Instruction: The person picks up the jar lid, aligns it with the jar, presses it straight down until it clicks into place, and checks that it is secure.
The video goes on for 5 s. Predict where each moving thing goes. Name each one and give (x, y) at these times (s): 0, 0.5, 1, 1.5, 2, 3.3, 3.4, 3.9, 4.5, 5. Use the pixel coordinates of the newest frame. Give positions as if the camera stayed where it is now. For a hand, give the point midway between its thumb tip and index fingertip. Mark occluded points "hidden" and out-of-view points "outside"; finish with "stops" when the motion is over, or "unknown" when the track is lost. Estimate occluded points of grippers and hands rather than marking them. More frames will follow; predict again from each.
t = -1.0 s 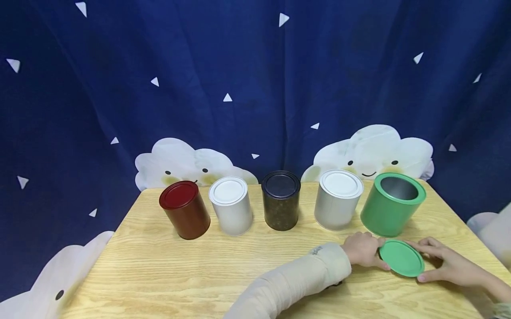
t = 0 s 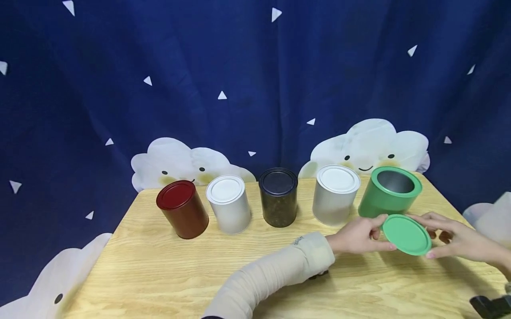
green round jar lid: (406, 234) (412, 224) (413, 215) (416, 199) (411, 185) (396, 181) stops
left hand: (393, 230) (396, 221) (399, 212) (399, 201) (397, 187) (381, 188) (381, 187) (383, 187) (384, 187) (386, 174)
right hand: (415, 234) (422, 225) (424, 214) (426, 197) (420, 183) (406, 180) (406, 180) (407, 178) (407, 180) (416, 175)

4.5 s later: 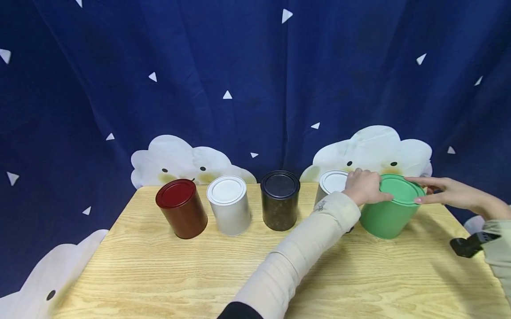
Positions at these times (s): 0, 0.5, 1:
left hand: (388, 195) (391, 182) (367, 180)
right hand: (411, 188) (420, 184) (414, 186)

